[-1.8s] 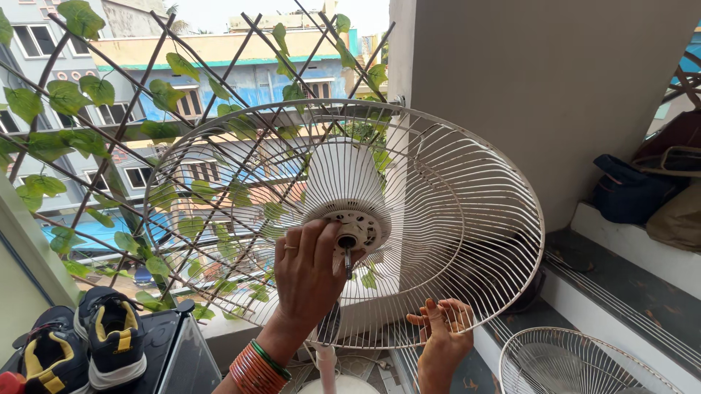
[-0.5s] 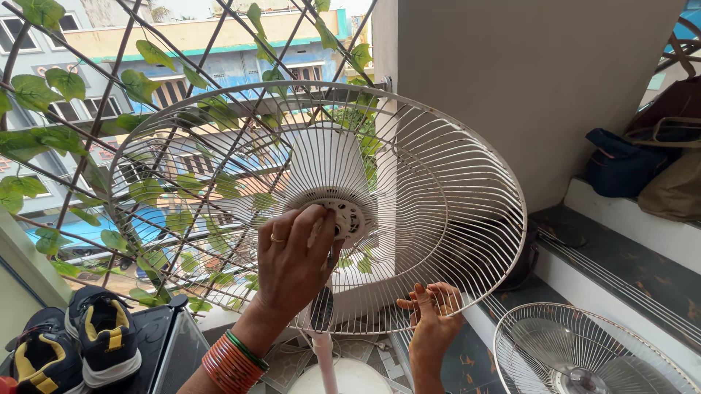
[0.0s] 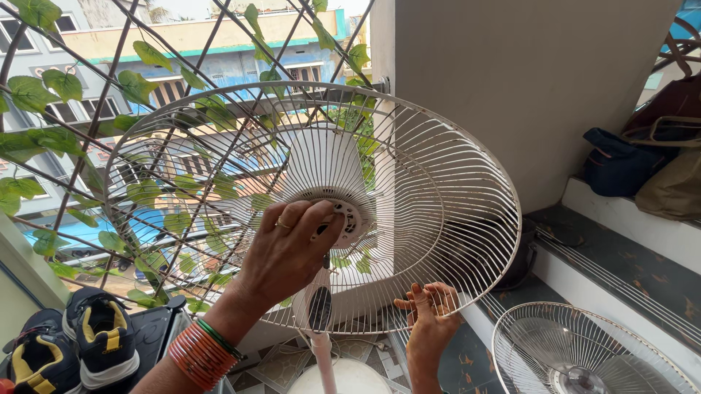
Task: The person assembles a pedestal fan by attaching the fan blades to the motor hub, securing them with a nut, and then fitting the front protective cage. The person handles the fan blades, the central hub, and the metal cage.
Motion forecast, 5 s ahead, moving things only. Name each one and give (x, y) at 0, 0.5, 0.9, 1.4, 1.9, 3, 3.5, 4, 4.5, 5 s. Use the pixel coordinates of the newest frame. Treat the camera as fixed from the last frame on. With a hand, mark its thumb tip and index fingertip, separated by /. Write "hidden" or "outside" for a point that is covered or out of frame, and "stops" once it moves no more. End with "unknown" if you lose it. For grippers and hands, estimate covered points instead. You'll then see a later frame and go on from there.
translucent three-blade fan propeller: (577, 380) (577, 380) (577, 380) (577, 380) (577, 380) (577, 380) (577, 380) (577, 380) (577, 380) (575, 358)
left hand: (327, 243)/(336, 216) (322, 237)/(325, 211) (318, 245)/(327, 229) (298, 253)/(294, 224) (282, 288)/(270, 263) (327, 242)/(330, 205) (328, 299)/(312, 259) outside outside outside
right hand: (417, 286)/(424, 288) (417, 286)/(425, 288) (416, 287)/(424, 287) (416, 286)/(425, 282) (439, 288)/(456, 274) (443, 281)/(444, 267) (451, 288)/(481, 266) (468, 377)/(500, 347) outside outside

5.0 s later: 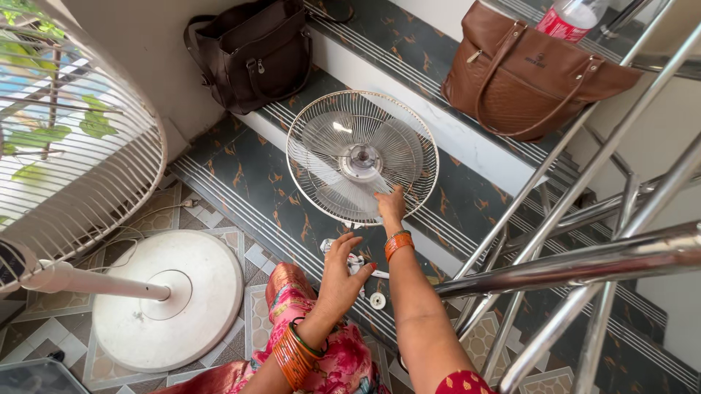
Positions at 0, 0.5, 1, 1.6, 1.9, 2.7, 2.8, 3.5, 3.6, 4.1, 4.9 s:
translucent three-blade fan propeller: (363, 160) (364, 165) (349, 240) (276, 367) outside hidden hidden hidden hidden hidden hidden
left hand: (372, 268)/(359, 239) (352, 245)/(328, 228) (319, 253)/(314, 230) (188, 387)/(197, 350) outside outside outside outside outside outside outside
right hand: (375, 191)/(393, 185) (379, 187)/(380, 189) (378, 239)/(364, 235) (388, 261)/(403, 240) (346, 257)/(348, 236) (142, 142)/(158, 116) (135, 137)/(148, 112) (131, 131)/(144, 100) (137, 133)/(150, 105) (130, 114)/(147, 85) (92, 114)/(105, 91)

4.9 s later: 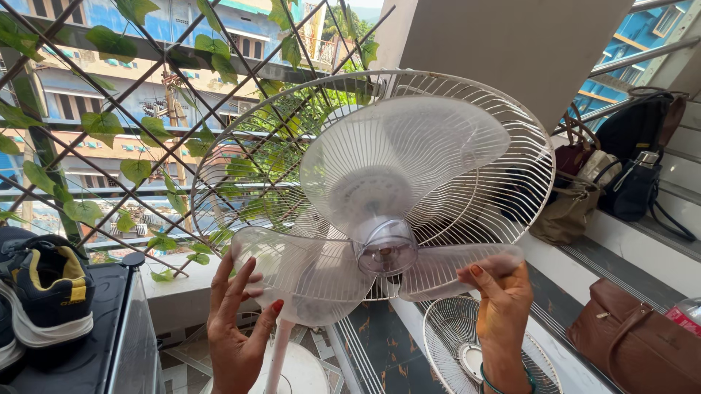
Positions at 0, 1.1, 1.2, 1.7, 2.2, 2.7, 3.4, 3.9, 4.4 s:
translucent three-blade fan propeller: (384, 247) (370, 240) (368, 240) (374, 246) (382, 245) (379, 242) (382, 244) (379, 241) (379, 239)
left hand: (277, 302)/(250, 261) (280, 278)/(252, 238) (273, 275)/(249, 234) (330, 304)/(322, 289) (387, 349)/(368, 273) (382, 348)/(364, 264) (387, 351)/(370, 272) (385, 317)/(364, 267) (390, 308)/(362, 253)
right hand: (477, 266)/(489, 261) (492, 271)/(513, 258) (470, 272)/(488, 258) (427, 267)/(428, 249) (382, 287)/(385, 278) (379, 290)/(377, 273) (460, 254)/(456, 239) (403, 289)/(405, 280) (467, 251)/(479, 234)

